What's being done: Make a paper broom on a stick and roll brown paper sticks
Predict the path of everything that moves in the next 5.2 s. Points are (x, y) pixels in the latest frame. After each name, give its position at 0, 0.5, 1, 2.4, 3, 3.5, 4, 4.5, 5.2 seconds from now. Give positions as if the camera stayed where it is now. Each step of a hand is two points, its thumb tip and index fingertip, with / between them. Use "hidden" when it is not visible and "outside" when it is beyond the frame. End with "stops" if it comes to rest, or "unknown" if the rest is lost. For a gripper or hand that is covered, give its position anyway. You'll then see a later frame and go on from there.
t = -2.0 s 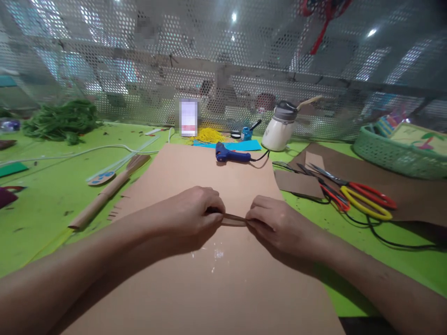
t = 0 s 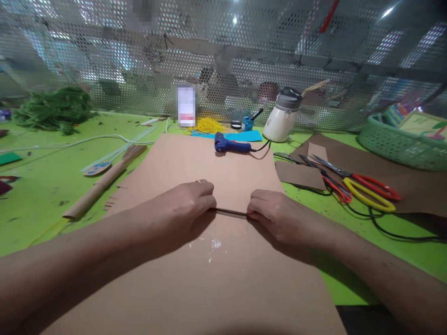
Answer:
thin folded brown paper stick: (232, 212) (231, 212) (228, 211) (232, 214) (232, 210) (233, 206) (237, 204) (237, 209) (239, 208)
left hand: (212, 209)/(208, 219) (210, 209)/(206, 219) (213, 181)/(218, 189) (211, 212)/(206, 223) (222, 203)/(222, 219) (236, 208)/(225, 230) (232, 211)/(225, 227) (227, 214)/(218, 238) (239, 215)/(241, 229)
right hand: (251, 215)/(254, 223) (250, 217)/(254, 225) (252, 218)/(255, 226) (256, 220)/(254, 227) (255, 219)/(254, 230) (253, 214)/(243, 216) (243, 206)/(241, 211) (248, 211)/(243, 219) (246, 212)/(241, 214)

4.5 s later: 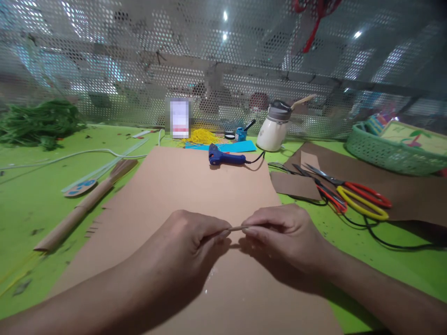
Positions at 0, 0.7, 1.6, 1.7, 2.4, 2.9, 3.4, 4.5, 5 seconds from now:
thin folded brown paper stick: (236, 228) (238, 228) (237, 225) (236, 225) (237, 223) (236, 221) (235, 219) (240, 223) (243, 224)
left hand: (226, 235)/(216, 263) (239, 237)/(241, 252) (229, 241)/(235, 239) (228, 242)/(237, 235) (233, 238)/(241, 227) (230, 234)/(242, 222) (227, 230)/(237, 229) (235, 234)/(249, 236) (238, 237)/(248, 246)
right hand: (247, 231)/(242, 239) (246, 232)/(241, 234) (242, 229)/(241, 221) (242, 229)/(244, 225) (247, 229)/(251, 223) (247, 225)/(249, 223) (246, 220)/(246, 223) (248, 227)/(248, 232) (251, 228)/(255, 230)

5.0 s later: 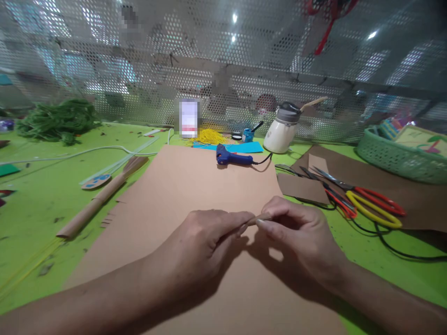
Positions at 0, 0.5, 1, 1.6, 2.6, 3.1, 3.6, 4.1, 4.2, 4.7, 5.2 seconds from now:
thin folded brown paper stick: (250, 222) (249, 223) (248, 224) (248, 224) (246, 227) (247, 229) (244, 215) (242, 217) stops
left hand: (245, 235)/(255, 245) (241, 234)/(238, 253) (241, 235)/(237, 253) (243, 234)/(242, 251) (241, 235)/(232, 256) (243, 236)/(236, 257) (221, 222)/(217, 242) (221, 228)/(225, 231) (222, 229)/(227, 230) (219, 229)/(224, 233) (219, 229)/(219, 241)
right hand: (259, 226)/(263, 228) (256, 223)/(260, 228) (254, 228)/(250, 222) (254, 227)/(249, 227) (255, 228)/(252, 236) (255, 232)/(249, 238) (266, 214)/(263, 220) (269, 216)/(266, 222) stops

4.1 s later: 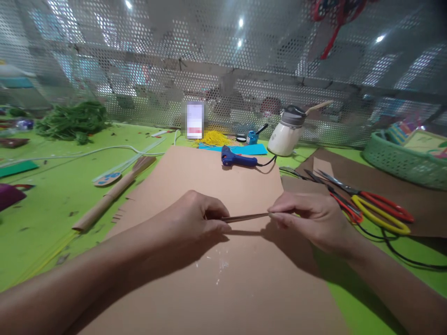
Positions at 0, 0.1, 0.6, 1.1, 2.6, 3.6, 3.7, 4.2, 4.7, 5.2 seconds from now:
thin folded brown paper stick: (247, 217) (247, 218) (247, 220) (247, 220) (250, 227) (248, 227) (248, 227) (248, 224) (248, 219) (251, 217)
left hand: (226, 227)/(229, 230) (227, 228)/(232, 229) (224, 228)/(228, 232) (224, 228)/(224, 240) (234, 233)/(237, 251) (232, 230)/(228, 250) (232, 231)/(225, 252) (232, 230)/(222, 246) (231, 225)/(222, 244) (239, 223)/(234, 237)
right hand: (273, 216)/(271, 221) (274, 217)/(271, 221) (273, 219)/(271, 223) (275, 219)/(273, 224) (271, 223)/(266, 231) (268, 225)/(265, 231) (268, 225)/(264, 231) (271, 220)/(268, 229) (264, 214)/(271, 223) (262, 217)/(265, 225)

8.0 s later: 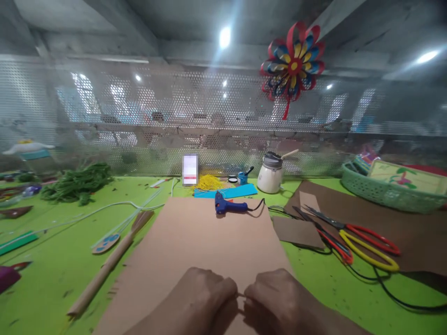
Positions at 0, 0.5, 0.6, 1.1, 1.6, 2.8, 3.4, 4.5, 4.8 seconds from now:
thin folded brown paper stick: (240, 295) (237, 281) (236, 278) (236, 267) (226, 229) (244, 256) (216, 228) (193, 230) (193, 230)
small brown paper rectangle: (298, 233) (298, 233) (298, 233) (298, 233) (298, 233) (298, 233) (302, 243) (232, 258) (239, 263)
left hand: (231, 303)/(227, 318) (227, 287)/(220, 310) (227, 285)/(221, 306) (225, 277)/(225, 287) (231, 237)/(231, 227) (250, 276)/(253, 286) (226, 237)/(227, 238) (234, 248)/(233, 246) (233, 252)/(233, 256)
right hand: (250, 303)/(258, 317) (251, 283)/(254, 293) (250, 280)/(252, 290) (252, 266)/(252, 276) (248, 238)/(247, 252) (250, 250)/(251, 265) (276, 232)/(270, 228) (257, 258)/(236, 243) (266, 230)/(261, 230)

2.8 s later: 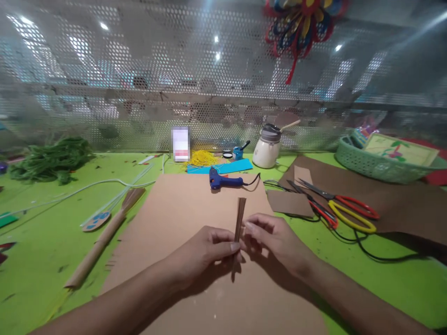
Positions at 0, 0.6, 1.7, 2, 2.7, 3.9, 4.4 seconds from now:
thin folded brown paper stick: (238, 228) (209, 203) (186, 206) stops
small brown paper rectangle: (290, 204) (293, 213) (227, 230) (233, 235) (235, 240) (234, 237) (236, 234)
left hand: (244, 246)/(247, 254) (220, 211)/(221, 213) (228, 222)/(228, 220) (227, 226)/(227, 228) (225, 215)/(225, 230) (227, 229)/(221, 224) (228, 228)/(222, 226)
right hand: (244, 224)/(245, 236) (269, 205)/(264, 201) (251, 229)/(231, 217) (260, 204)/(255, 203) (250, 214)/(258, 228) (257, 242)/(242, 215) (267, 203)/(263, 202)

